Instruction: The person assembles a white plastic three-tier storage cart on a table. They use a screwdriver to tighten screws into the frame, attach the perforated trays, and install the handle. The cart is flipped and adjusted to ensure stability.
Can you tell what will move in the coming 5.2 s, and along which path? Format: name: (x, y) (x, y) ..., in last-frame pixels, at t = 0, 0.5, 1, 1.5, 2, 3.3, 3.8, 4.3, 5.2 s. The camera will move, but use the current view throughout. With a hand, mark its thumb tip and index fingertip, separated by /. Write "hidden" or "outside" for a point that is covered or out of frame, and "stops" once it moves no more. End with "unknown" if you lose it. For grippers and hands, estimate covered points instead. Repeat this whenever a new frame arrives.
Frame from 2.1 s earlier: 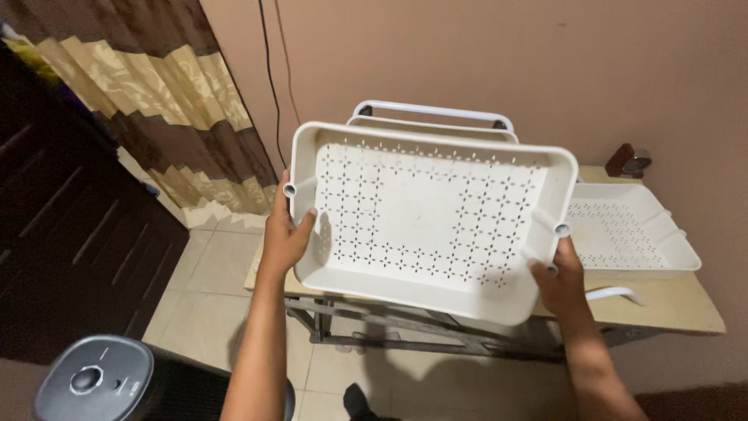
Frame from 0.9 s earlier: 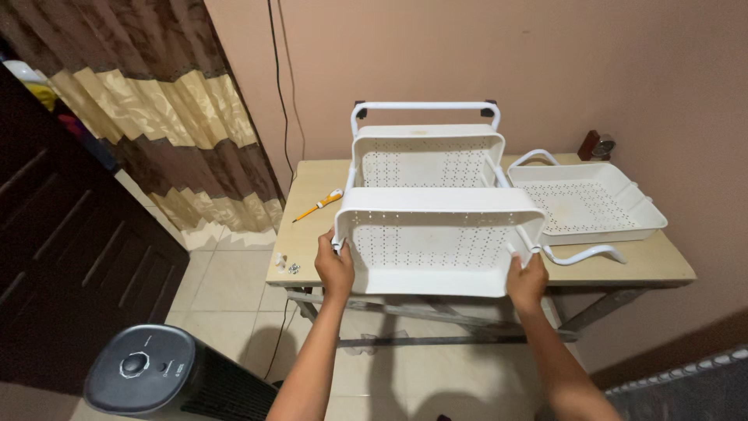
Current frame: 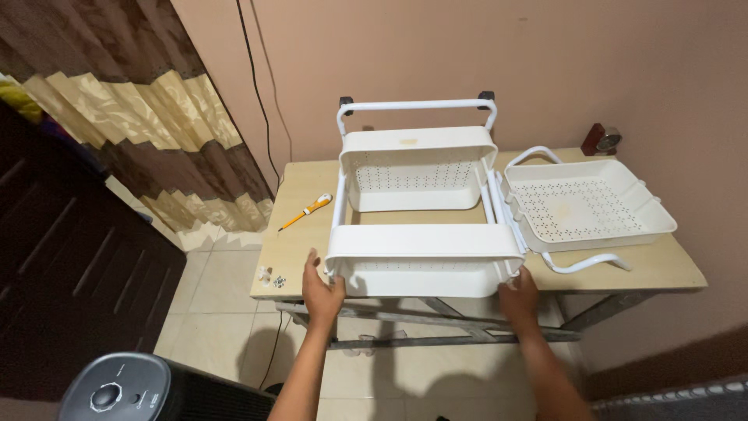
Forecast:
white perforated tray: (423, 257) (415, 260) (409, 252) (418, 253) (415, 259) (421, 265) (420, 261) (414, 260) (408, 259)
left hand: (337, 271)/(313, 249) (432, 291)/(437, 252) (474, 292)/(464, 259) (528, 265)/(506, 267) (517, 273)/(505, 281) (520, 274)/(511, 284) (516, 275)/(508, 282) (511, 273)/(503, 284) (513, 288)/(497, 283)
right hand: (501, 281)/(510, 265) (507, 259)/(516, 241) (477, 242)/(476, 228) (474, 199)/(479, 205) (476, 191)/(478, 206) (487, 204)/(484, 221) (484, 203)/(484, 221) (480, 200)/(479, 219) (491, 230)/(480, 232)

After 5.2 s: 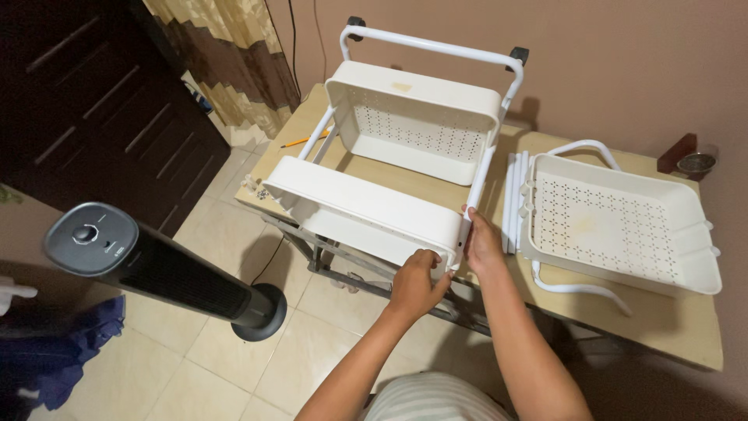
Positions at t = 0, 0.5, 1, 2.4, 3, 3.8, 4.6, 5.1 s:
white perforated tray: (362, 212) (365, 211) (370, 215) (378, 205) (376, 215) (346, 213) stops
white wheeled cart frame with tray: (414, 119) (410, 117) (410, 118) (394, 102) (408, 97) (408, 105) stops
left hand: (450, 275)/(436, 264) (462, 263)/(451, 254) (344, 243)/(347, 242) (287, 169)/(298, 156) (327, 132)/(332, 137) (332, 120)/(333, 136) stops
right hand: (472, 210)/(463, 208) (472, 212)/(458, 209) (470, 217)/(467, 209) (485, 205)/(486, 196) (312, 73)/(319, 51) (338, 60)/(341, 54) (334, 59)/(335, 53) (334, 65)/(336, 56)

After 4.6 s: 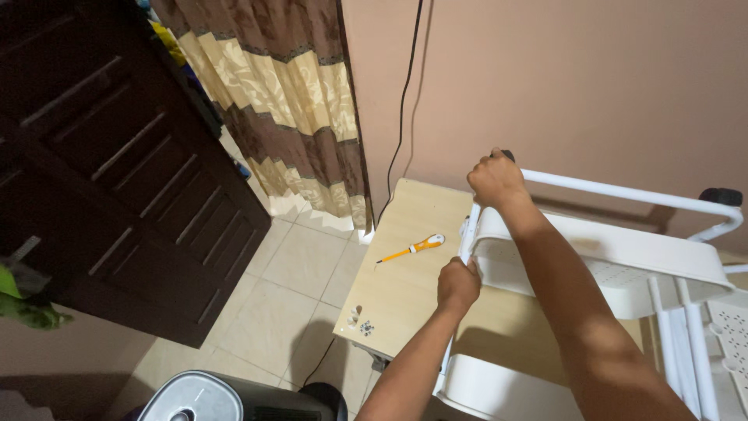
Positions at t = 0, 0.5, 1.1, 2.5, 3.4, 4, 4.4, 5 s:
white perforated tray: (514, 395) (517, 396) (530, 408) (532, 414) outside outside outside (561, 402)
left hand: (471, 261)/(465, 270) (477, 261)/(474, 274) (477, 270)/(470, 278) (477, 269)/(470, 279) (482, 268)/(478, 282) (477, 292)/(479, 288) (472, 282)/(474, 280) (469, 277)/(472, 271)
right hand: (483, 196)/(486, 189) (483, 202)/(487, 194) (481, 204)/(487, 196) (479, 200)/(483, 195) (474, 213)/(474, 198) (708, 227)/(728, 211) (709, 344)/(697, 343) (697, 338)/(694, 357)

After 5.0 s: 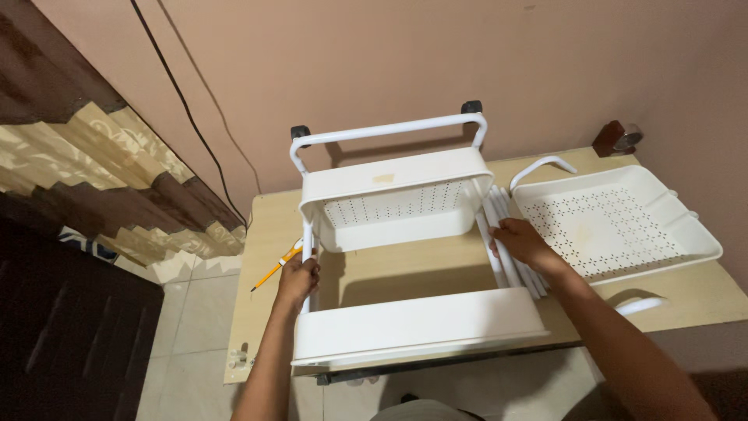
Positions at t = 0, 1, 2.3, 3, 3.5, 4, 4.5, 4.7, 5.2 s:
white perforated tray: (418, 329) (417, 315) (409, 317) (407, 325) (411, 323) (421, 326) (415, 324) (396, 321) (388, 322)
white wheeled cart frame with tray: (395, 196) (396, 198) (405, 203) (391, 199) (401, 201) (406, 202) (415, 203) (403, 198) (400, 196)
left hand: (315, 259)/(318, 252) (258, 291)/(268, 285) (502, 373)/(488, 363) (528, 332)/(515, 342) (532, 327)/(519, 338) (549, 331)/(527, 341) (504, 206)/(478, 170) (491, 180)/(462, 149) (494, 185)/(455, 151)
right hand: (491, 230)/(495, 245) (530, 277)/(514, 274) (523, 283)/(508, 279) (480, 242)/(473, 258) (490, 239)/(489, 260) (501, 240)/(486, 251) (495, 234)/(493, 255) (485, 237)/(481, 259) (485, 237)/(479, 263)

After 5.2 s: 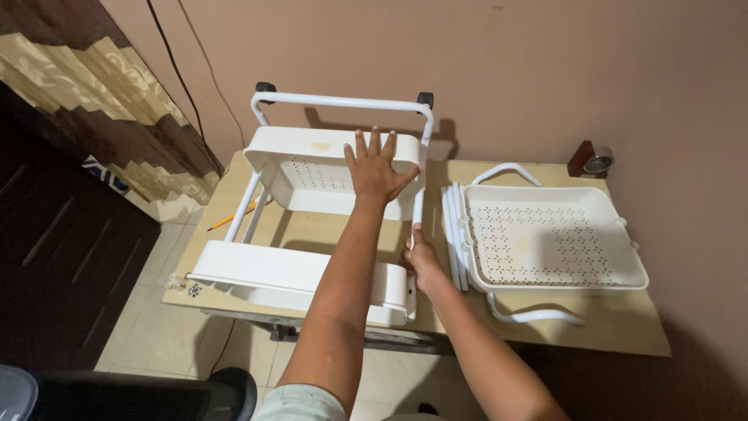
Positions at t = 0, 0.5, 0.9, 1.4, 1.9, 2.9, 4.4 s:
left hand: (419, 170)/(391, 132) (421, 167)/(390, 133) (420, 166)/(389, 131) (421, 167)/(389, 132) (421, 169)/(391, 132) (424, 168)/(387, 133) (413, 319)/(399, 275)
right hand: (418, 224)/(408, 247) (425, 226)/(412, 240) (423, 212)/(413, 228) (408, 216)/(407, 239) (409, 222)/(415, 231) stops

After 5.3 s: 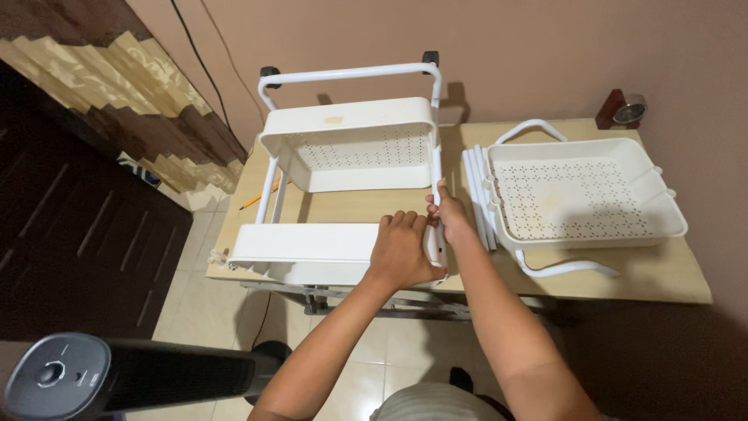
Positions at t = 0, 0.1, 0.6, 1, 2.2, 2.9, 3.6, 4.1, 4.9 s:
left hand: (442, 271)/(427, 226) (443, 271)/(426, 226) (441, 278)/(426, 238) (429, 281)/(422, 224) (408, 270)/(410, 242) (425, 283)/(416, 236) (442, 177)/(439, 185) (453, 173)/(449, 186) (426, 147)/(390, 144)
right hand: (440, 182)/(429, 200) (441, 183)/(429, 202) (414, 153)/(433, 123) (393, 140)/(380, 103) (397, 118)/(385, 104) (442, 208)/(449, 210) (445, 244)/(441, 231) (444, 247)/(439, 245) (443, 234)/(437, 230)

